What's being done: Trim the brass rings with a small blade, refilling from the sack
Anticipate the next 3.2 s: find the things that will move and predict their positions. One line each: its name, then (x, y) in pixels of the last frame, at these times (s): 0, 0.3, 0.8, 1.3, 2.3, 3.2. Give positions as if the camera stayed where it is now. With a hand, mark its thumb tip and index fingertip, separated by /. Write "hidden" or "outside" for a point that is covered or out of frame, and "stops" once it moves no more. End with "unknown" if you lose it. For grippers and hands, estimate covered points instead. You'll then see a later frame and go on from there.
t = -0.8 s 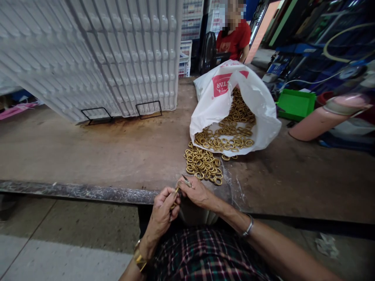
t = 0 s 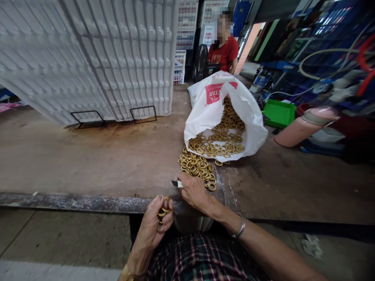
small trimming blade: (177, 184) (182, 173) (188, 168) (193, 170) (184, 182) (186, 178)
handful of brass rings: (163, 211) (160, 213) (160, 212) (174, 194) hidden (175, 202)
single brass ring: hidden hidden hidden (187, 169) (175, 183) (177, 185)
left hand: (166, 195)/(166, 205) (163, 196)/(165, 198) (165, 195)/(164, 200) (176, 178)/(174, 176) unknown
right hand: (185, 187)/(179, 183) (184, 175)/(184, 171) (190, 171)/(188, 168) (185, 168)/(183, 172) (178, 180)/(174, 180) (178, 179)/(180, 187)

